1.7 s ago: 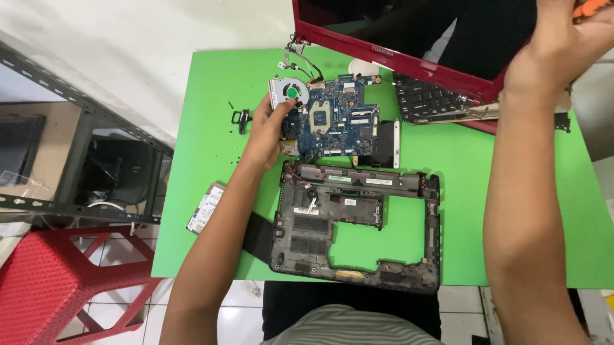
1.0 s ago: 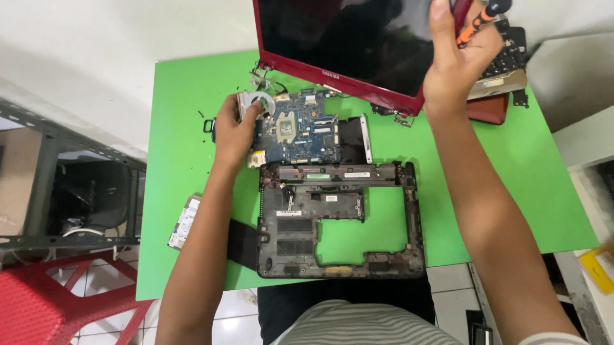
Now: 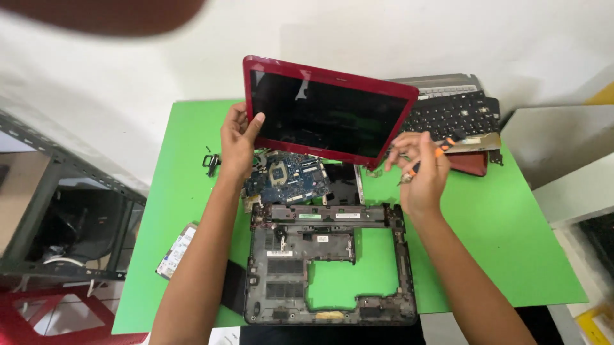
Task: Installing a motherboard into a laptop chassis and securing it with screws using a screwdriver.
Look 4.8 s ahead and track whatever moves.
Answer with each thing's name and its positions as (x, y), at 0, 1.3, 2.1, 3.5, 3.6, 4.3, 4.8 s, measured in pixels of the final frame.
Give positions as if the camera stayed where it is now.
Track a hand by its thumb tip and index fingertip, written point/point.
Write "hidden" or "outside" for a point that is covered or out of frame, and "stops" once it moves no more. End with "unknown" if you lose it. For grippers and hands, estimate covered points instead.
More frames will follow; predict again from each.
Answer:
blue laptop motherboard with fan: (285, 177) (285, 177) (285, 177) (294, 174) (293, 175) (287, 168) (279, 153)
red-framed laptop screen: (324, 115) (326, 110) (325, 110) (343, 90) (350, 90) (360, 81) (376, 55)
orange and black screwdriver: (430, 157) (407, 156) (407, 154) (426, 116) (430, 120) (438, 120) (451, 119)
left hand: (265, 114)/(258, 104) (263, 114)/(260, 105) (263, 115)/(258, 106) (287, 208)/(271, 163) (283, 205)/(275, 167) (266, 156)/(249, 131) (251, 137)/(235, 115)
right hand: (427, 135)/(399, 146) (399, 134)/(375, 150) (398, 135)/(376, 149) (400, 104)/(414, 127) (408, 105)/(418, 127) (419, 104)/(422, 122) (437, 98)/(432, 116)

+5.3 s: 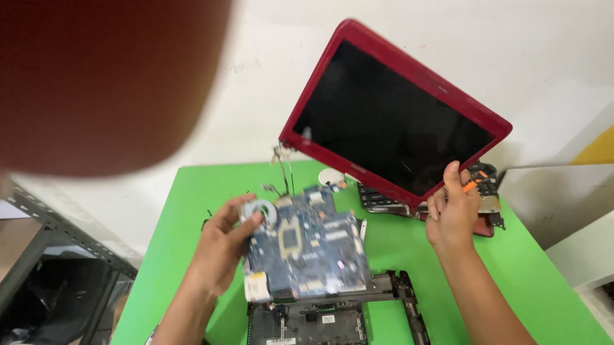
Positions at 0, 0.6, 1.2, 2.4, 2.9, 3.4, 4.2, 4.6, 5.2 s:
blue laptop motherboard with fan: (303, 244) (323, 312) (296, 317) (299, 320) (299, 321) (296, 324) (308, 338) outside outside
red-framed laptop screen: (393, 117) (384, 186) (354, 197) (341, 214) (337, 222) stops
orange and black screwdriver: (470, 186) (479, 207) (448, 208) (414, 204) (340, 288) (323, 321) (330, 343) outside outside
left hand: (255, 217)/(258, 204) (286, 295)/(281, 280) (259, 283)/(258, 270) (262, 286)/(260, 274) (259, 287)/(257, 278) (245, 276)/(255, 283) (259, 280)/(262, 277) stops
right hand: (454, 164)/(463, 190) (453, 192)/(466, 207) (420, 198)/(446, 219) (393, 210)/(412, 213) (321, 334)/(313, 268) outside/(298, 295) outside/(312, 317) outside/(313, 323) outside/(310, 325)

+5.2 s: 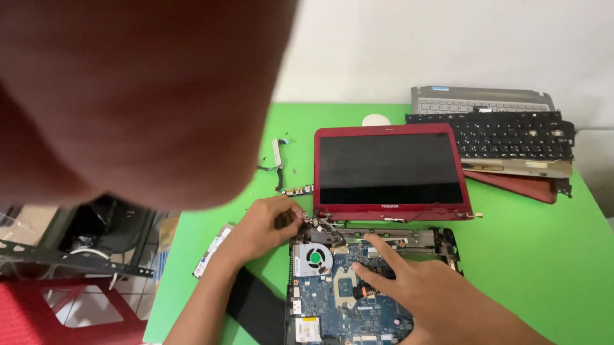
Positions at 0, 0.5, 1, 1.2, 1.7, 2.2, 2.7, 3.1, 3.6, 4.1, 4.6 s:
blue laptop motherboard with fan: (349, 292) (347, 280) (353, 287) (347, 290) (344, 292) (343, 291) (344, 292) (355, 277) (365, 201) (363, 148) (365, 155)
orange and black screwdriver: (366, 291) (368, 277) (375, 285) (364, 291) (366, 292) (364, 290) (364, 292) (395, 259) (408, 214) (419, 174) (430, 138)
left hand: (299, 223)/(301, 223) (295, 221)/(301, 216) (299, 221)/(301, 215) (299, 223)/(301, 218) (297, 223)/(300, 219) (297, 219)/(299, 219) (300, 220)/(300, 217) (297, 204)/(298, 205) (312, 212)/(312, 195) (317, 162)/(312, 154) (320, 170)/(320, 155)
right hand: outside/(352, 270) (375, 334)/(350, 254) (385, 341)/(354, 262) outside/(353, 269) outside/(354, 270) outside/(354, 269) outside/(355, 273) (404, 329)/(368, 253) (426, 181)/(385, 216) (416, 138)/(405, 150) (415, 146)/(414, 153)

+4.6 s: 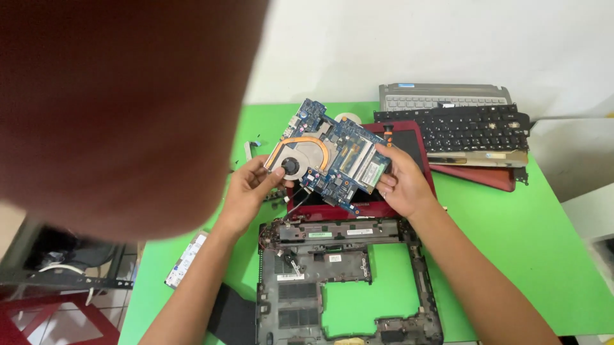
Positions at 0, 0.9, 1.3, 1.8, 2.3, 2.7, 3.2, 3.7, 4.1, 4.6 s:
blue laptop motherboard with fan: (328, 156) (312, 204) (317, 210) (324, 213) (326, 228) (327, 199) (289, 167) (287, 178) (294, 187) (258, 164)
orange and black screwdriver: (389, 137) (364, 187) (380, 175) (384, 172) (382, 180) (397, 167) (388, 164) (374, 183) (387, 176) (392, 169)
left hand: (284, 173)/(285, 158) (271, 171)/(274, 156) (281, 178)/(284, 157) (284, 192)/(293, 172) (280, 196)/(290, 179) (305, 284)/(312, 188) (270, 185)/(271, 176) (250, 172)/(255, 173) (245, 185)/(269, 170) (192, 155)/(209, 157)
right hand: (376, 145)/(376, 152) (358, 184)/(356, 196) (358, 180)/(362, 186) (370, 181)/(364, 171) (371, 199)/(356, 182) (373, 160)/(374, 176) (366, 166)/(352, 165) (348, 199)/(342, 190) (356, 183)/(355, 176) (360, 171)/(357, 163)

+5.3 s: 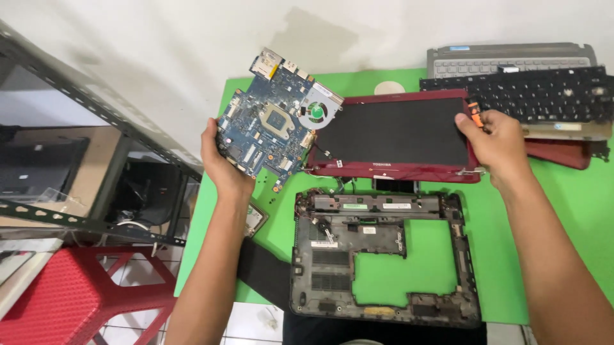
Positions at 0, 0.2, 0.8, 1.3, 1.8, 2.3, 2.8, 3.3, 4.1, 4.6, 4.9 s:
blue laptop motherboard with fan: (274, 119) (278, 120) (258, 160) (306, 251) (350, 241) (350, 248) (344, 260) stops
red-framed laptop screen: (395, 134) (393, 129) (438, 97) (408, 115) (386, 129) (382, 129) (381, 132) (384, 132) (383, 140) stops
orange and black screwdriver: (476, 117) (477, 117) (545, 115) (508, 130) (480, 139) (478, 138) (479, 139) (482, 138) (481, 138) (486, 144) (485, 144)
left hand: (213, 122)/(222, 128) (214, 121)/(226, 124) (192, 181)/(211, 168) (303, 296)/(288, 269) (366, 293)/(344, 296) (353, 309)/(343, 293) (344, 302)/(342, 330) (292, 182)/(276, 163) (299, 159)/(301, 135) (301, 164)/(304, 140) (302, 163)/(304, 140)
right hand: (460, 116)/(463, 128) (453, 115)/(458, 124) (512, 109)/(513, 105) (479, 124)/(484, 131) (454, 132)/(455, 124) (452, 131)/(456, 134) (453, 134)/(452, 127) (455, 134)/(465, 147) (451, 146)/(472, 172) (458, 149)/(477, 178) (457, 148)/(475, 170)

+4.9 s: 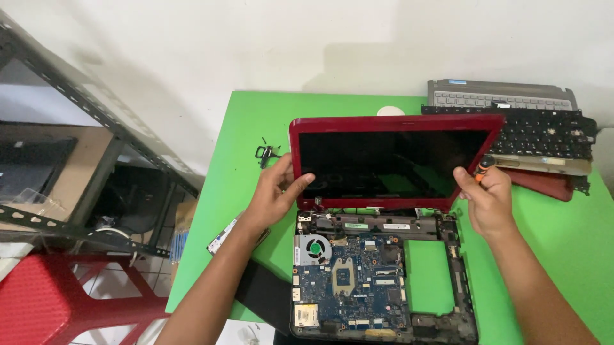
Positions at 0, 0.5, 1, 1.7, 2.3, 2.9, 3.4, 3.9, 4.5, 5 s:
red-framed laptop screen: (391, 164) (386, 163) (392, 152) (421, 142) (414, 150) (398, 156) (399, 161) (397, 163) (387, 163) (380, 171)
orange and black screwdriver: (483, 171) (483, 173) (497, 169) (528, 171) (514, 175) (496, 171) (495, 172) (496, 171) (500, 173) (484, 187)
left hand: (313, 177)/(315, 156) (310, 175)/(313, 152) (291, 156)/(305, 152) (320, 218)/(315, 199) (300, 223)/(298, 230) (307, 226)/(298, 228) (305, 199)/(308, 193) (301, 200)/(294, 202) (303, 198)/(309, 189) (299, 199)/(305, 190)
right hand: (457, 173)/(473, 194) (458, 173)/(476, 196) (475, 163)/(486, 180) (502, 161)/(525, 194) (490, 167)/(509, 189) (473, 166)/(489, 190) (472, 169)/(490, 192) (470, 171)/(484, 200) (469, 174)/(488, 193) (456, 188)/(462, 184)

